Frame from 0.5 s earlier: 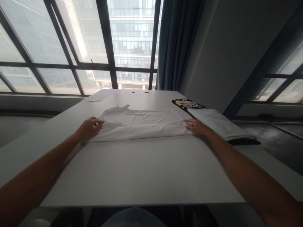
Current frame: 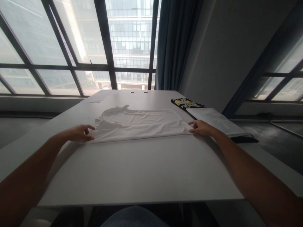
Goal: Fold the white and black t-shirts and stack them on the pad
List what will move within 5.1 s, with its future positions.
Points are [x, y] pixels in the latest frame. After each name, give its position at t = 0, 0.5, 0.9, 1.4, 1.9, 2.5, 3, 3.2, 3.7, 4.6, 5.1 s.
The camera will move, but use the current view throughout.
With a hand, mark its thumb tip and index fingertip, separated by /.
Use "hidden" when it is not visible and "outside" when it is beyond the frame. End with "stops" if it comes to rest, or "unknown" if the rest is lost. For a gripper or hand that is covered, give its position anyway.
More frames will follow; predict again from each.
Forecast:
white t-shirt: [141, 125] [139, 127] [138, 127] [139, 127] [139, 126] [139, 129] [143, 133] [144, 134] [140, 130] [141, 133] [142, 133]
left hand: [95, 139]/[95, 131] [91, 140]/[92, 132] [111, 121]/[108, 124] [112, 117]/[111, 117] [116, 132]/[116, 126] [111, 133]/[110, 126] [119, 110]/[116, 108] [120, 111]/[119, 111] [106, 109]/[107, 106] [108, 139]/[109, 138] [106, 137]/[104, 140]
right hand: [189, 131]/[188, 126] [193, 132]/[190, 126] [176, 126]/[175, 123] [176, 127]/[174, 127] [171, 128]/[168, 124] [174, 135]/[172, 128] [169, 119]/[168, 113] [169, 117]/[168, 112] [175, 118]/[175, 117] [184, 122]/[181, 122] [185, 121]/[181, 120]

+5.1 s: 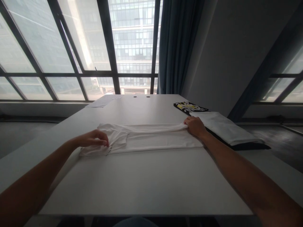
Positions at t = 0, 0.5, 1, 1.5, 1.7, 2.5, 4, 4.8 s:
white t-shirt: [144, 138] [145, 138] [147, 138] [147, 138] [147, 138] [146, 137] [143, 136] [146, 126]
left hand: [108, 143]/[107, 146] [110, 125]/[110, 123] [108, 125]/[107, 127] [114, 125]/[113, 126] [115, 125]/[114, 127] [140, 130]/[142, 127] [126, 142]/[123, 132] [132, 119]/[127, 117]
right hand: [189, 125]/[185, 125] [193, 127]/[185, 126] [191, 124]/[188, 125] [186, 121]/[184, 120] [182, 124]/[182, 125] [153, 128]/[150, 124] [175, 124]/[176, 120] [175, 129]/[174, 128]

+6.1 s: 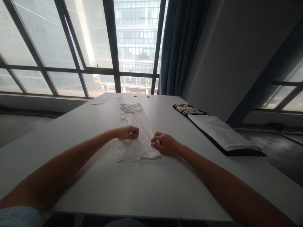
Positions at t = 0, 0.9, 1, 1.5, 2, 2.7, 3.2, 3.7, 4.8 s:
white t-shirt: [138, 131] [136, 131] [136, 132] [136, 137] [134, 139] [131, 129] stops
left hand: [138, 138]/[135, 139] [126, 138]/[124, 135] [124, 142]/[122, 136] [120, 168]/[126, 157] [120, 162]/[122, 165] [119, 139]/[118, 130] [119, 130]/[119, 127] [118, 125]/[119, 122] [126, 135]/[129, 128]
right hand: [152, 145]/[151, 144] [153, 145]/[152, 144] [153, 145]/[152, 145] [161, 151]/[155, 152] [157, 152]/[155, 153] [145, 137]/[144, 134] [144, 132]/[144, 129] [147, 126]/[145, 124] [142, 131]/[142, 125]

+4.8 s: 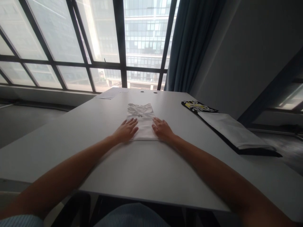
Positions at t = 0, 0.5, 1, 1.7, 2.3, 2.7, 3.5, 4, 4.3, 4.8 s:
left hand: [137, 129]/[139, 123] [128, 136]/[131, 128] [129, 134]/[127, 135] [130, 115]/[129, 117] [130, 123]/[130, 116] [127, 122]/[129, 115] [140, 123]/[136, 118] [135, 115]/[131, 112] [141, 124]/[138, 120] [123, 121]/[123, 118]
right hand: [152, 126]/[151, 120] [157, 130]/[152, 126] [159, 131]/[157, 133] [160, 117]/[159, 117] [159, 125]/[156, 122] [158, 124]/[155, 121] [142, 122]/[145, 118] [147, 117]/[151, 114] [144, 123]/[147, 119] [153, 121]/[158, 117]

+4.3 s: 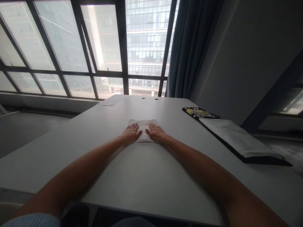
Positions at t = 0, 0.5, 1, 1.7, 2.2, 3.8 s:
white t-shirt: [143, 131] [142, 132] [142, 130] [172, 98] hidden [202, 117]
left hand: [142, 131]/[139, 126] [124, 128]/[124, 125] [123, 129]/[124, 126] [122, 130]/[121, 126] [122, 130]/[122, 127] [136, 137]/[134, 132]
right hand: [145, 130]/[148, 125] [154, 128]/[159, 123] [149, 120]/[152, 121] [183, 87]/[183, 84] unknown

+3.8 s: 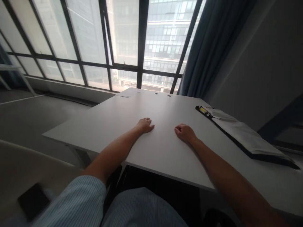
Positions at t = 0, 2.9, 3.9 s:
left hand: [154, 125]/[151, 121] [44, 205]/[31, 213] [28, 204]/[28, 213]
right hand: [175, 129]/[175, 130] [187, 138]/[185, 135] [187, 138]/[185, 135]

